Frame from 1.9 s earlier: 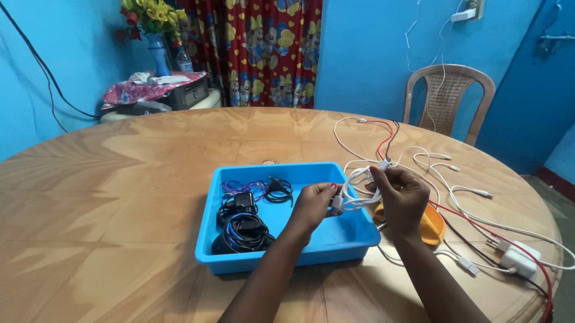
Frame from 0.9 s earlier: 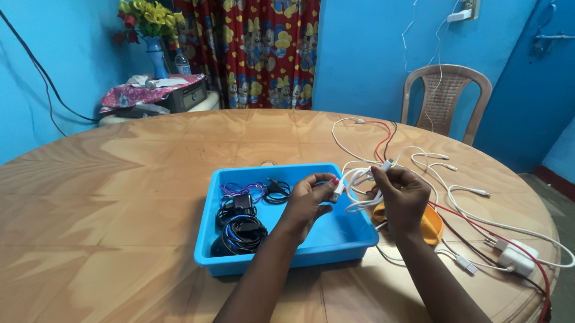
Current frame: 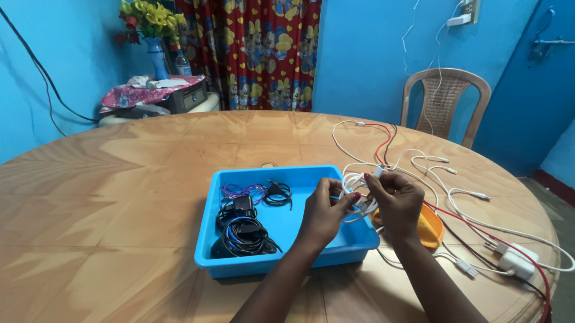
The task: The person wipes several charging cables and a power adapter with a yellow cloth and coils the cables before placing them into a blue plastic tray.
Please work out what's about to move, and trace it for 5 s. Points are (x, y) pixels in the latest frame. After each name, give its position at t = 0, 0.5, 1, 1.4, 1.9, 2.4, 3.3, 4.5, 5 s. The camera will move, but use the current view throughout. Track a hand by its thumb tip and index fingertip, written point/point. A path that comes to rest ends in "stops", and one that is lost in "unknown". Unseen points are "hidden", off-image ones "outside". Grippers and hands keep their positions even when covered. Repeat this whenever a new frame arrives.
coiled white charging cable: (358, 192) (361, 190) (350, 197) (338, 194) (338, 191) (339, 191) (345, 195) (340, 200) (339, 202)
left hand: (357, 194)/(343, 190) (358, 188)/(345, 186) (340, 187)/(348, 195) (329, 183)/(335, 188) (326, 179)/(334, 184) (332, 183)/(340, 193) (332, 183)/(330, 191) (338, 184)/(330, 187) (334, 200)/(326, 194)
right hand: (369, 178)/(372, 179) (374, 175)/(377, 177) (361, 180)/(362, 175) (348, 192)/(347, 175) (367, 182)/(351, 173) (348, 196)/(350, 172) (367, 177)/(355, 169) (340, 196)/(339, 185) (343, 195)/(340, 188)

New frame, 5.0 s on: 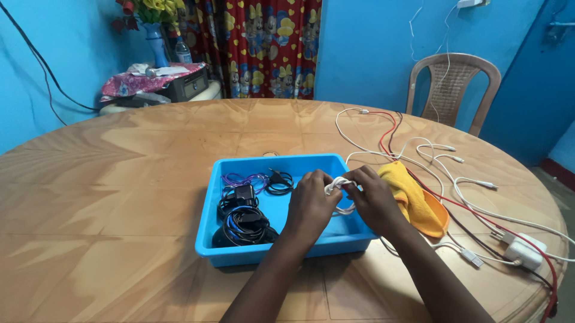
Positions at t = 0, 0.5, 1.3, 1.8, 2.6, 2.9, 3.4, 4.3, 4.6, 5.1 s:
coiled white charging cable: (342, 192) (340, 190) (338, 193) (344, 189) (334, 189) (306, 198) (285, 200) stops
left hand: (338, 190)/(329, 184) (331, 189)/(330, 185) (332, 190)/(326, 188) (347, 185)/(345, 175) (339, 175)/(331, 181) (310, 189)/(300, 186) (290, 197)/(275, 198) (275, 186)/(277, 183) (278, 196)/(277, 195) (279, 192)/(279, 191)
right hand: (346, 184)/(343, 178) (345, 192)/(343, 181) (342, 194)/(339, 183) (357, 189)/(350, 174) (344, 188)/(343, 177) (317, 194)/(323, 186) (294, 202)/(300, 197) (301, 210)/(296, 200) (291, 212)/(285, 197) (297, 211)/(290, 200)

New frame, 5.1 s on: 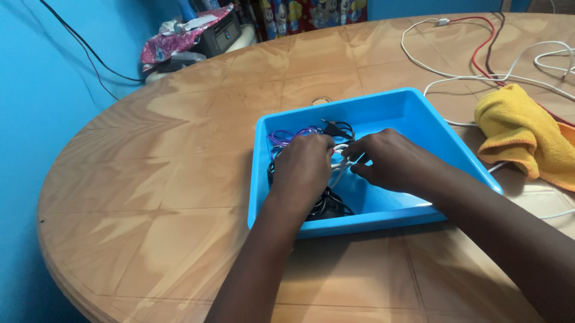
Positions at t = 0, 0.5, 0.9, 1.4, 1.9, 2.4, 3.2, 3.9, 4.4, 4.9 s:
coiled white charging cable: (340, 159) (337, 151) (345, 153) (348, 152) (375, 165) stops
yellow cloth: (525, 135) (525, 135) (525, 135) (525, 135) (525, 135) (491, 118) (498, 90) outside outside (470, 85)
long white USB cable: (449, 79) (449, 79) (449, 79) (449, 79) (449, 79) (449, 79) (449, 79) (433, 116) (459, 79) (461, 121)
left hand: (332, 149)/(332, 148) (349, 166)/(338, 162) (352, 162)/(343, 154) (351, 163)/(338, 161) (389, 143)/(372, 88) (507, 145)/(485, 101) (511, 159)/(489, 109) (551, 207)/(541, 189) (555, 67)/(549, 70) (473, 140)/(477, 108)
right hand: (358, 170)/(347, 157) (356, 171)/(350, 160) (356, 170)/(355, 155) (354, 171)/(357, 157) (394, 117)/(398, 72) (489, 109)/(501, 78) (520, 84)/(554, 47) outside outside (511, 110)/(555, 39)

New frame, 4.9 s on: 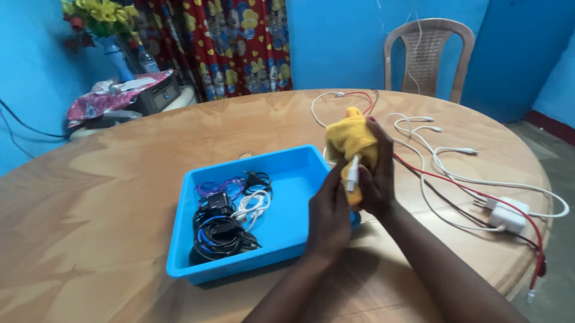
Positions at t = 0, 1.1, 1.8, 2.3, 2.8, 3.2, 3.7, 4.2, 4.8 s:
yellow cloth: (352, 145) (350, 154) (338, 157) (355, 149) (367, 141) (365, 145) (359, 150) (371, 142) (374, 144)
long white USB cable: (352, 170) (337, 184) (317, 166) (338, 165) (342, 164) (365, 177) (352, 192) (339, 162) (339, 148)
left hand: (343, 184)/(345, 163) (311, 161)/(315, 157) (315, 164)/(312, 137) (334, 172)/(325, 136) (282, 158)/(308, 135) (325, 182)/(330, 141) (351, 180)/(326, 142) (305, 157)/(335, 146) (315, 160)/(325, 144)
right hand: (358, 164)/(372, 124) (341, 162)/(349, 134) (325, 196)/(350, 133) (334, 164)/(363, 123) (353, 153)/(377, 117) (348, 156)/(371, 124) (342, 164)/(365, 129) (353, 156)/(379, 121) (357, 153)/(378, 127)

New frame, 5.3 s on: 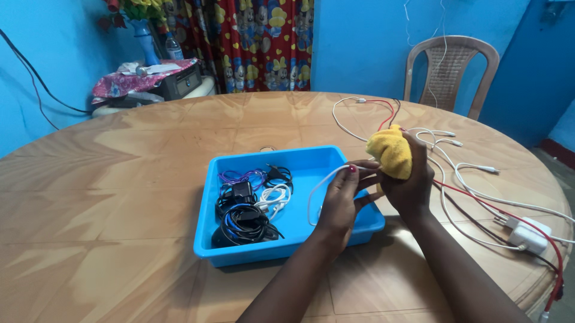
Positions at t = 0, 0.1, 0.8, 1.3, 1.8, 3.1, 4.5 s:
yellow cloth: (390, 153) (394, 152) (390, 156) (388, 153) (388, 155) (396, 162) (383, 172)
long white USB cable: (346, 167) (336, 165) (346, 191) (324, 178) (318, 167) (334, 201) (327, 188)
left hand: (354, 166)/(374, 167) (344, 163)/(364, 166) (386, 179)/(392, 168) (360, 167)/(373, 170) (367, 169)/(380, 180) (384, 182)/(393, 186) (344, 170)/(360, 146)
right hand: (379, 166)/(404, 133) (381, 164)/(406, 133) (374, 165)/(402, 136) (380, 165)/(397, 145) (379, 164)/(398, 138) (374, 175)/(400, 146) (374, 200)/(407, 146)

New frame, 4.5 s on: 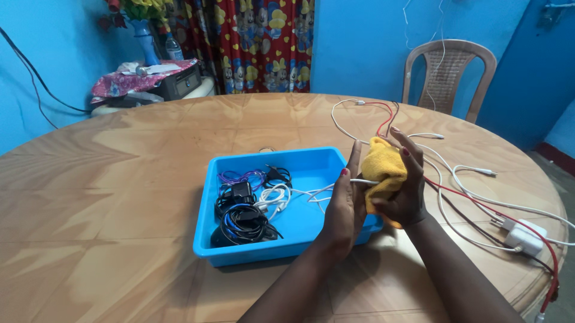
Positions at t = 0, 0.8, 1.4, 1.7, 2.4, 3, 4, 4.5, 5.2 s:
yellow cloth: (384, 172) (390, 168) (398, 161) (391, 165) (402, 176) (387, 161) (374, 168) (376, 185) (376, 185)
long white USB cable: (328, 188) (323, 163) (310, 167) (318, 214) (311, 176) (304, 177) (286, 170) (306, 178) (320, 187)
left hand: (345, 171)/(361, 147) (306, 152)/(328, 128) (324, 154)/(348, 137) (365, 168)/(375, 149) (299, 153)/(324, 132) (383, 181)/(361, 143) (338, 161)/(334, 135) (369, 176)/(367, 147) (359, 174)/(347, 153)
right hand: (375, 200)/(408, 147) (366, 175)/(387, 148) (377, 165)/(402, 141) (369, 173)/(391, 146) (386, 172)/(407, 155) (367, 169)/(389, 143) (364, 178)/(375, 149) (396, 157)/(370, 156) (410, 148)/(388, 152)

